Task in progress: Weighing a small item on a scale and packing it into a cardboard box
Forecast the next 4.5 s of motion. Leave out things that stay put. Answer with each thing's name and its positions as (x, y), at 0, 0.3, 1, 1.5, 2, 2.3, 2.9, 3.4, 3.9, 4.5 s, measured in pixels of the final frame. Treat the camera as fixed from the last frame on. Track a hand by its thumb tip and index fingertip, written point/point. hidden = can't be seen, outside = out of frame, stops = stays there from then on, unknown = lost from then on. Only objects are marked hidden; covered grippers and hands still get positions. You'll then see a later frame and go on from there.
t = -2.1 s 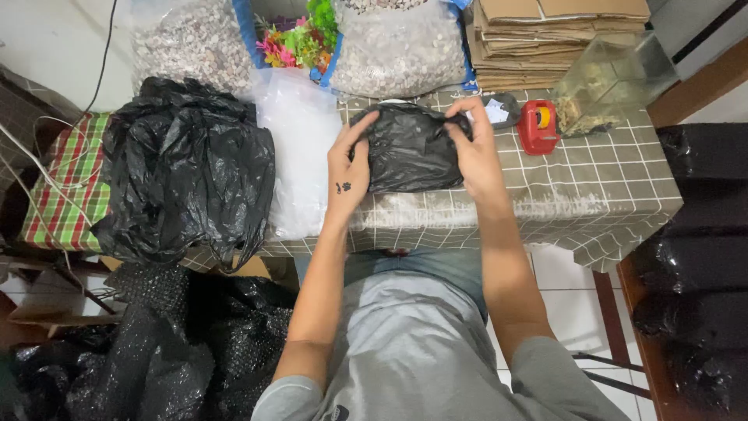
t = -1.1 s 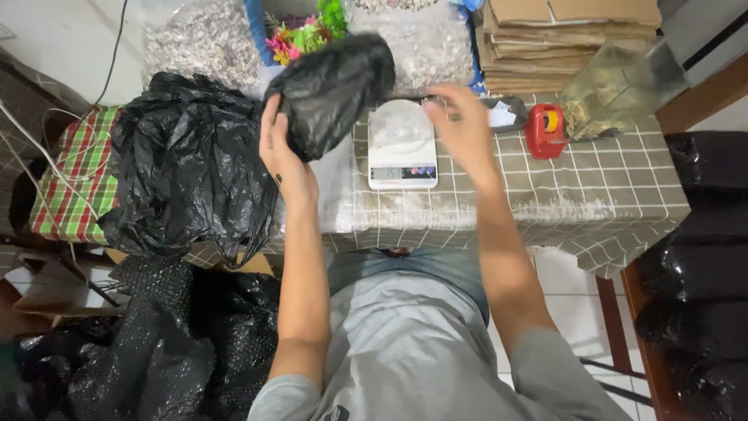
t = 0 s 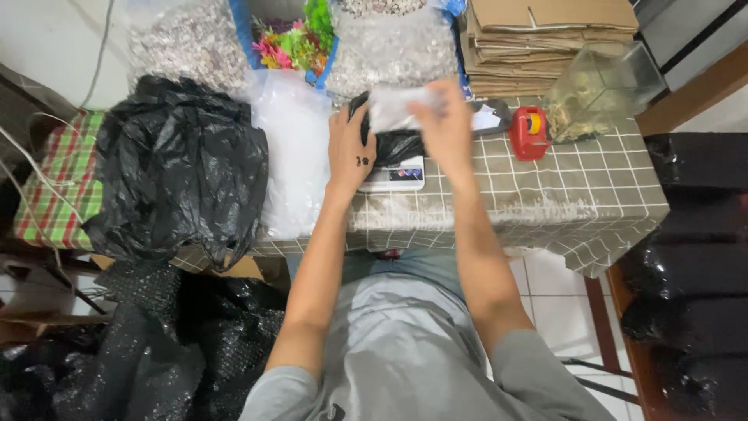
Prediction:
black plastic bag: (395, 140) (382, 97) (414, 102) (408, 111) (406, 106) (402, 100) (415, 96) (424, 92) (439, 89) (390, 95)
small clear packet of white granules: (401, 109) (387, 117) (388, 125) (388, 126) hidden hidden hidden hidden hidden hidden
left hand: (367, 131)/(370, 103) (381, 144)/(380, 104) (382, 131)/(382, 120) (354, 108)/(366, 100) (383, 103)/(375, 75) (336, 77)/(340, 79) (380, 85)/(372, 86) (395, 44)/(390, 65) (306, 33)/(299, 20) (391, 129)/(373, 112)
right hand: (411, 105)/(423, 93) (395, 112)/(399, 96) (498, 69)/(514, 30) (432, 118)/(430, 100) (459, 98)/(463, 67) (471, 72)/(465, 92) (455, 79)/(468, 68) (415, 110)/(433, 82) (484, 103)/(493, 92) (461, 96)/(459, 83)

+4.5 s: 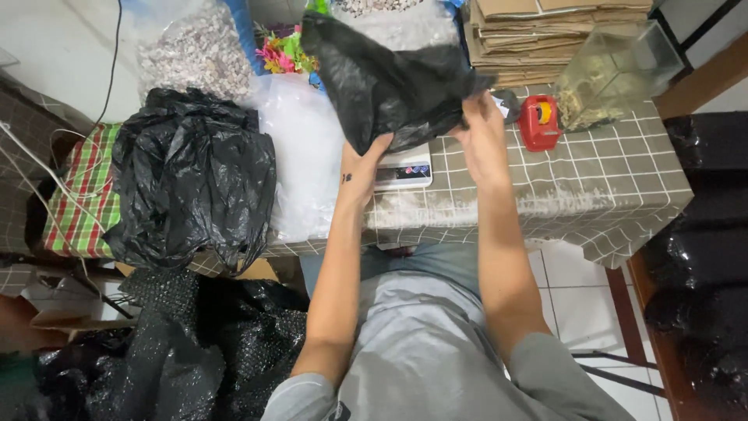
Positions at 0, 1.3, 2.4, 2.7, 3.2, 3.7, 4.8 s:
black plastic bag: (392, 91) (395, 130) (387, 103) (401, 107) (359, 106) (410, 88) (412, 99)
left hand: (393, 126)/(375, 110) (326, 121)/(344, 136) (363, 136)/(360, 119) (367, 133)/(364, 119) (342, 133)/(337, 123) (383, 126)/(366, 101) (385, 152)/(387, 146)
right hand: (464, 89)/(462, 76) (436, 149)/(434, 153) (421, 103)/(429, 99) (426, 89)/(443, 71) (389, 154)/(410, 95) (422, 120)/(428, 99) (511, 51)/(527, 38)

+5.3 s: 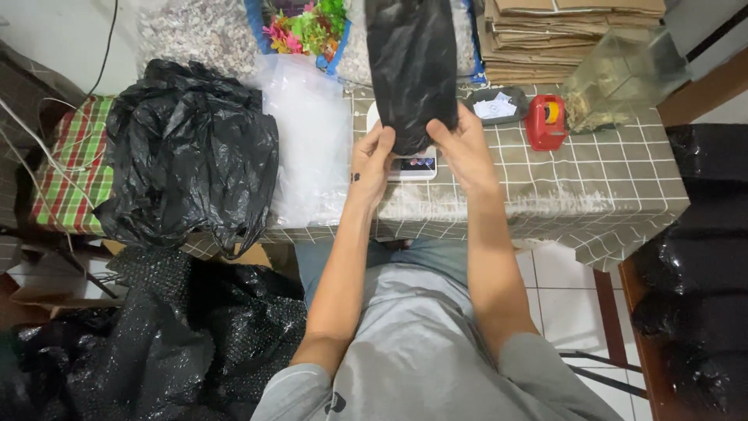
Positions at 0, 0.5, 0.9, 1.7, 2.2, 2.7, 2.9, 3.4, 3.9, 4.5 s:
black plastic bag: (413, 76) (420, 77) (440, 68) (430, 74) (422, 80) (407, 105) (442, 112) (443, 110) (437, 97) (435, 123)
left hand: (395, 124)/(403, 115) (389, 123)/(388, 116) (404, 128)/(405, 111) (420, 140)/(408, 129) (439, 106)/(424, 85) (385, 61)/(381, 51) (435, 95)/(415, 98) (416, 94)/(411, 99) (447, 122)/(428, 83) (443, 141)/(426, 102)
right hand: (428, 118)/(430, 106) (422, 140)/(433, 104) (426, 130)/(437, 107) (425, 129)/(424, 106) (402, 138)/(408, 113) (437, 148)/(442, 117) (464, 136)/(487, 72) (490, 110)/(482, 95) (472, 94)/(461, 80) (451, 116)/(454, 103)

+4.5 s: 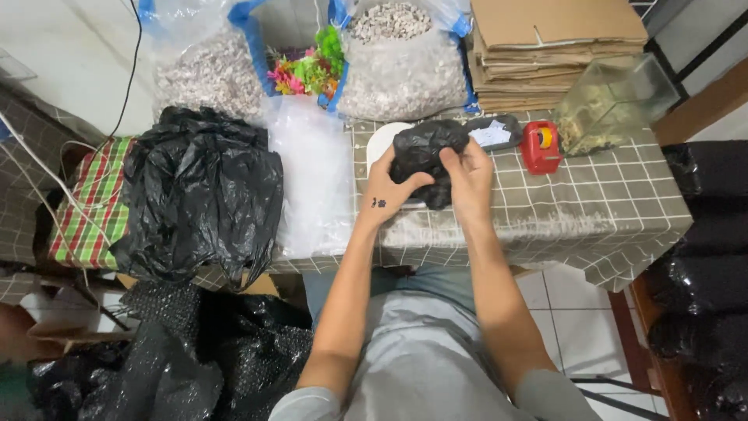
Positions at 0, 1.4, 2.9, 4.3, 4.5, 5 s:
black plastic bag: (429, 154) (408, 162) (411, 153) (400, 149) stops
brown cardboard box: (557, 21) (557, 21) (557, 21) (557, 21) (562, 27) (553, 38)
left hand: (437, 172)/(419, 136) (400, 156)/(388, 130) (403, 159)/(396, 140) (390, 150)/(391, 131) (383, 155)/(383, 137) (387, 167)/(389, 146)
right hand: (445, 148)/(446, 135) (418, 160)/(427, 144) (430, 152)/(436, 137) (471, 72)/(490, 37) (495, 49)/(493, 47) (507, 84)/(512, 77)

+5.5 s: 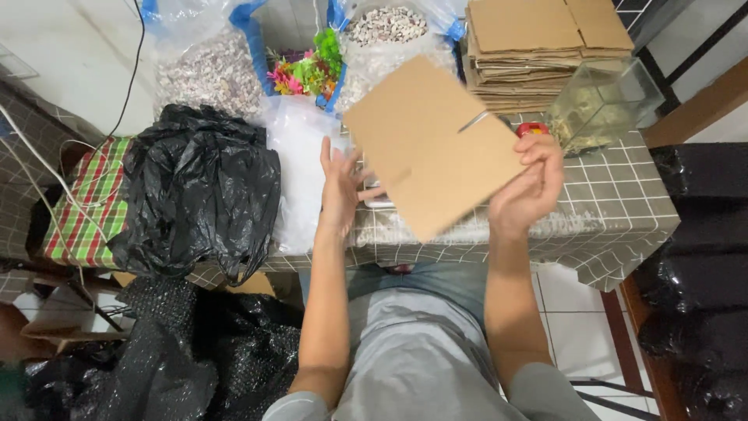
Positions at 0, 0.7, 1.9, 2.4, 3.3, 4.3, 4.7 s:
brown cardboard box: (435, 146) (410, 102) (412, 84) (403, 80) (411, 82) (397, 95) (401, 98)
left hand: (333, 152)/(326, 139) (366, 163)/(304, 148) (329, 121)/(325, 73) (326, 121)/(315, 75) (367, 129)/(364, 109) (342, 115)/(354, 94) (346, 122)/(351, 84)
right hand: (559, 161)/(527, 170) (487, 117)/(521, 102) (489, 90)/(471, 71) (480, 97)/(475, 74) (492, 89)/(482, 59) (466, 81)/(456, 53) (476, 87)/(442, 72)

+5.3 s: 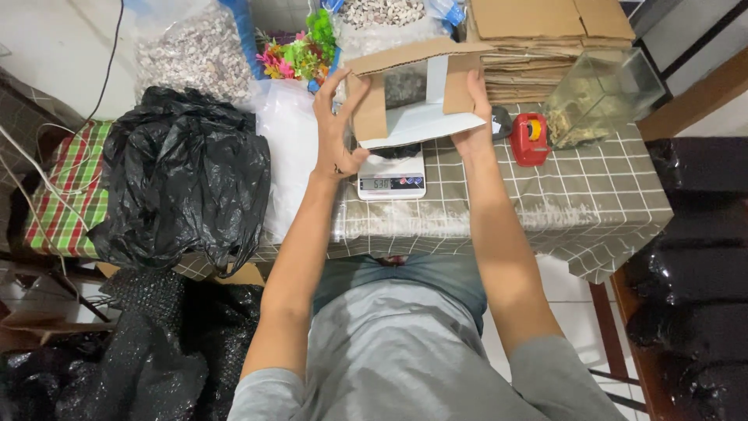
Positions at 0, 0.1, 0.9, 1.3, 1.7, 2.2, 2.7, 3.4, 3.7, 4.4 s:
brown cardboard box: (415, 94) (421, 93) (400, 90) (401, 86) (397, 83) (392, 78) (384, 76) (392, 57) (355, 73) (399, 64)
left hand: (365, 151)/(368, 83) (380, 160)/(375, 89) (342, 110)/(319, 77) (346, 103)/(351, 90) (334, 101)/(304, 73) (338, 102)/(315, 69) (328, 105)/(306, 75) (322, 98)/(307, 73) (296, 93)/(302, 79) (329, 99)/(326, 65)
right hand: (473, 72)/(462, 61) (479, 70)/(459, 61) (457, 86)/(459, 62) (475, 89)/(464, 54) (458, 81)/(465, 47) (448, 91)/(467, 53) (430, 102)/(447, 57) (406, 104)/(478, 65) (380, 108)/(436, 71) (462, 88)/(459, 51)

